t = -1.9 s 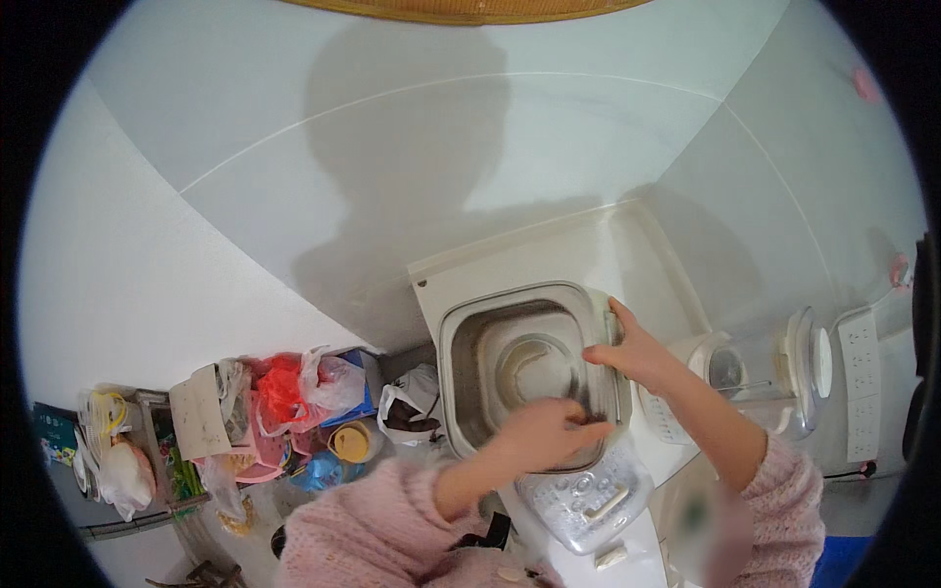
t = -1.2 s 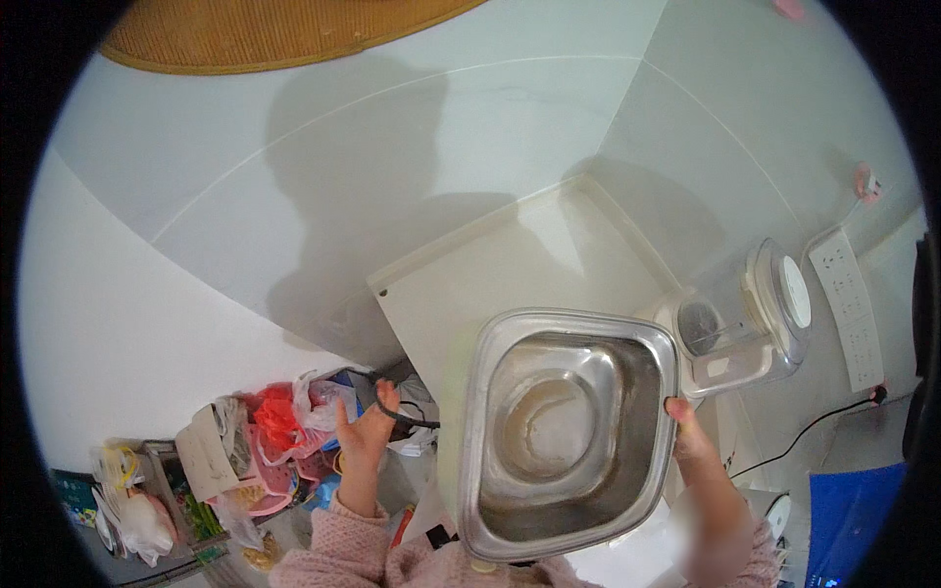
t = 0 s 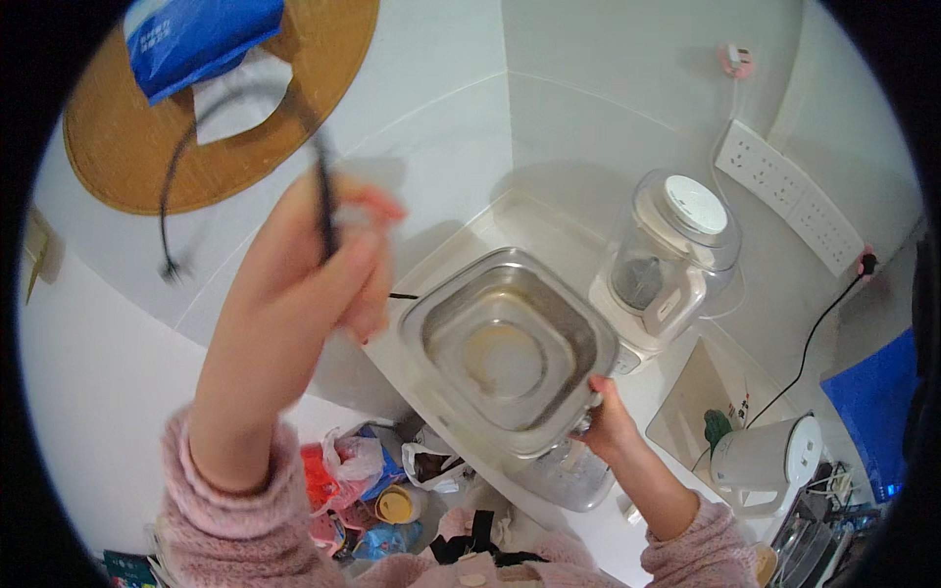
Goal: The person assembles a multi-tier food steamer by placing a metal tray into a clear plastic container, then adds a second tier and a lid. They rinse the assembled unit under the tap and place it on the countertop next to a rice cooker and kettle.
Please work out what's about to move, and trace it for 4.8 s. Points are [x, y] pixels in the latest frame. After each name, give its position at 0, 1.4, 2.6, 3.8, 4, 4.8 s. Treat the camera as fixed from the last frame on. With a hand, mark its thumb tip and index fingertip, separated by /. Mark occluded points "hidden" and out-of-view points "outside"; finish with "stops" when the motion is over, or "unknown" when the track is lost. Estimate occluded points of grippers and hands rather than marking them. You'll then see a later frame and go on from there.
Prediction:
green steamer base with steel basin: [507, 350] [518, 269] [523, 258] stops
black power cord with plug: [321, 169] [543, 125] [577, 43] [614, 72] stops
clear steamer lid with cream handle: [566, 473] [566, 473] [566, 473] [566, 473] [566, 473] [569, 447]
left hand: [361, 221]/[381, 216] [580, 140]/[578, 160] [552, 0]/[559, 11] [559, 47]/[550, 60] [500, 91]/[512, 95] [567, 408]/[571, 407]
right hand: [594, 378]/[579, 381] [498, 299]/[522, 340] [605, 165]/[605, 167] [466, 152]/[445, 101] [385, 253]/[366, 206] [607, 481]/[637, 472]

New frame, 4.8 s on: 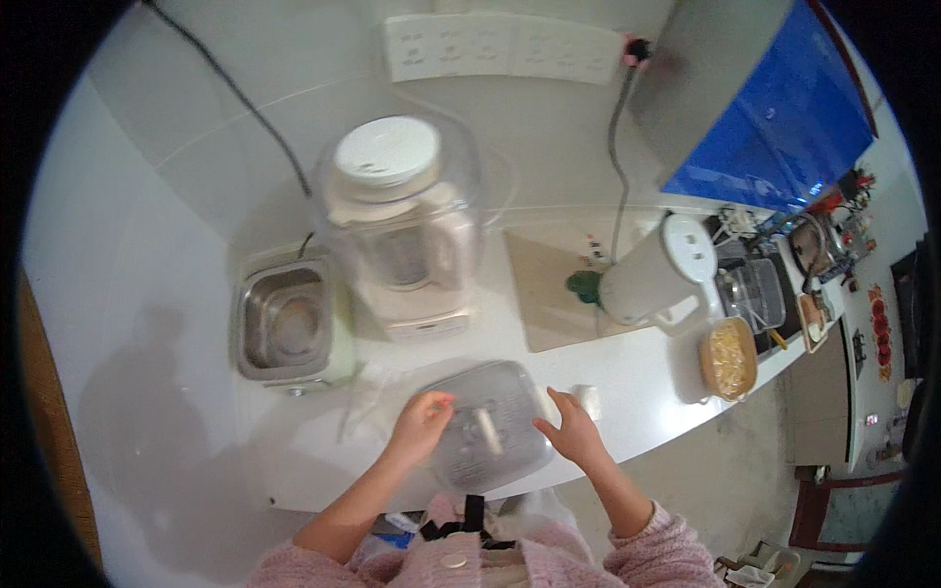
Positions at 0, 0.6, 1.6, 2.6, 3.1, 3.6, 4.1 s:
white electric kettle: [659, 273] [661, 275] [647, 310] [699, 242] [712, 237] stops
left hand: [449, 409]/[452, 400] [685, 329]/[664, 307] [645, 376]/[622, 364] [697, 286]/[684, 277] [703, 270]/[699, 269] [707, 267]/[697, 260] [703, 309]/[680, 284]
right hand: [541, 420]/[557, 389] [667, 279]/[673, 237] [681, 275]/[684, 267] [719, 307]/[719, 299] [765, 250]/[772, 242] [759, 235]/[768, 222] [761, 314]/[771, 296]

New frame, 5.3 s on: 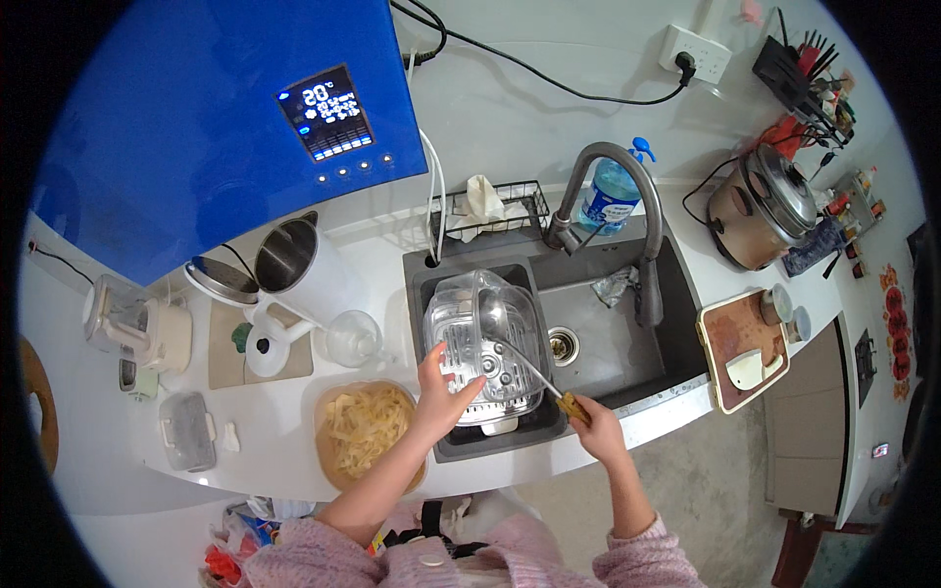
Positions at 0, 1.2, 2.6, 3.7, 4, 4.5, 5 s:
steel ladle with yellow handle: [532, 367] [725, 349] [728, 358] stops
clear plastic steamer tier: [497, 335] [468, 343] [586, 396] [656, 410] [650, 405] stops
clear plastic steamer tier: [476, 356] [476, 356] [476, 356] [476, 356] [479, 348] [463, 313] [462, 314]
left hand: [479, 381]/[442, 346] [685, 415]/[693, 395] [472, 384]/[458, 358] [602, 422]/[586, 381] [495, 398]/[494, 380] [467, 385]/[459, 384] [455, 390]/[448, 387]
right hand: [571, 416]/[577, 394] [723, 406]/[731, 395] [614, 453]/[608, 453] [640, 480]/[646, 445] [578, 446]/[578, 419] [492, 400]/[523, 396] [505, 393]/[545, 389]

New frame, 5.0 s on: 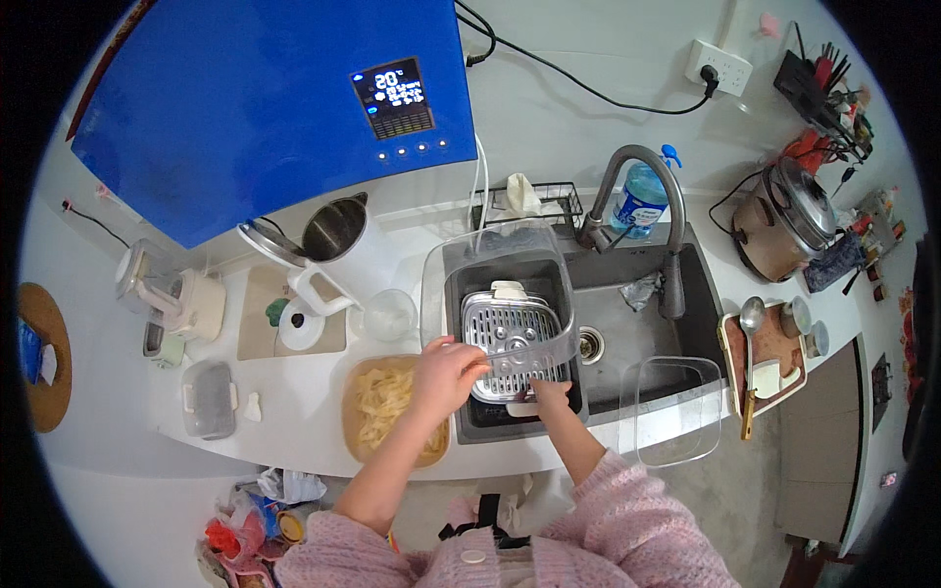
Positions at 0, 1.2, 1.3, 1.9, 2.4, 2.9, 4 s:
clear plastic steamer tier: [497, 298] [223, 500] [207, 511] [232, 478] [253, 458] [279, 450] [305, 446]
perforated steel steamer tray: [513, 347] [412, 449] [361, 472] [314, 446] [316, 444] [299, 448] [306, 446]
left hand: [487, 366]/[479, 363] [270, 567]/[270, 565] [253, 567]/[253, 567] [261, 522]/[255, 520] [284, 511]/[279, 506] [232, 458]/[247, 446] [278, 422]/[279, 419]
right hand: [530, 386]/[569, 386] [482, 464]/[477, 431] [422, 491]/[414, 457] [344, 459]/[344, 431] [355, 462]/[356, 435] [331, 484]/[340, 461] [319, 505]/[343, 485]

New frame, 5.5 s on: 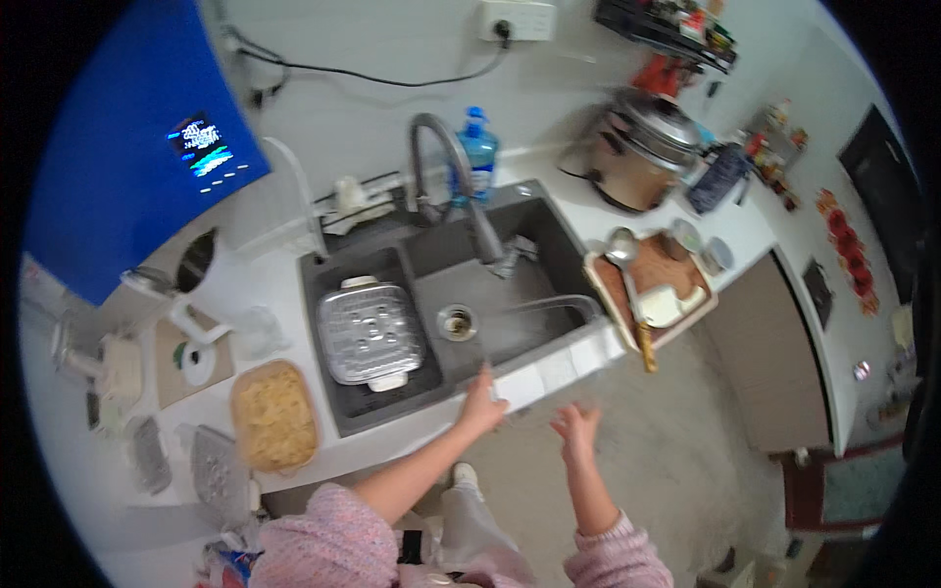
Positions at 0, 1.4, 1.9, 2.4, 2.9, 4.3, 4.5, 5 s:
clear plastic steamer tier: [547, 353] [211, 443] [271, 395] [280, 371] [260, 379] [202, 459] [199, 452] [206, 457]
perforated steel steamer tray: [369, 334] [369, 334] [367, 334] [372, 322] [419, 298] [225, 469] stops
left hand: [501, 406]/[485, 370] [190, 469]/[197, 444] [220, 420]/[226, 389] [216, 390]/[223, 367] [193, 403]/[208, 374] [162, 456]/[176, 447] [161, 455]/[175, 446] [171, 469]/[178, 451]
right hand: [566, 401]/[589, 396] [248, 502]/[227, 494] [387, 409]/[397, 379] [385, 372]/[377, 344] [484, 358]/[494, 343] [258, 485]/[261, 465] stops

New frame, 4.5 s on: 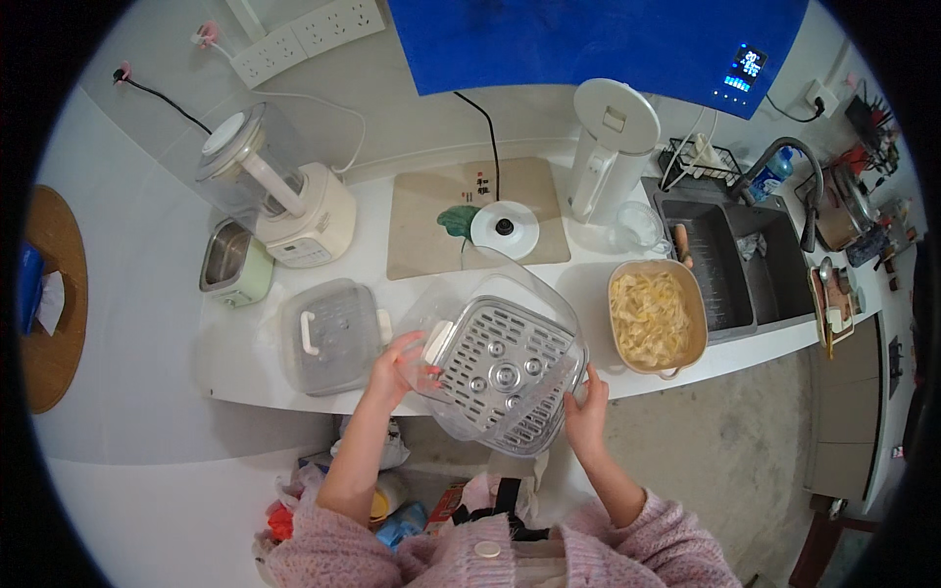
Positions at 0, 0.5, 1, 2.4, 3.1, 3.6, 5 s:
white electric kettle: [610, 169] [610, 169] [610, 169] [613, 155] [600, 159] [598, 166] [219, 371]
clear plastic steamer tier: [490, 345] [491, 354] [499, 363] [488, 365] [488, 365] [488, 365] hidden
left hand: [402, 342]/[424, 332] [409, 364]/[418, 340] [417, 393]/[416, 367] [596, 205]/[570, 178] [593, 181]/[560, 158] [599, 203]/[572, 176] [197, 389]/[184, 373]
right hand: [567, 397]/[591, 365] [573, 393]/[591, 365] [582, 395]/[602, 361] [717, 169]/[725, 155] [643, 159]/[645, 162] [629, 160]/[626, 155] [222, 326]/[233, 336]

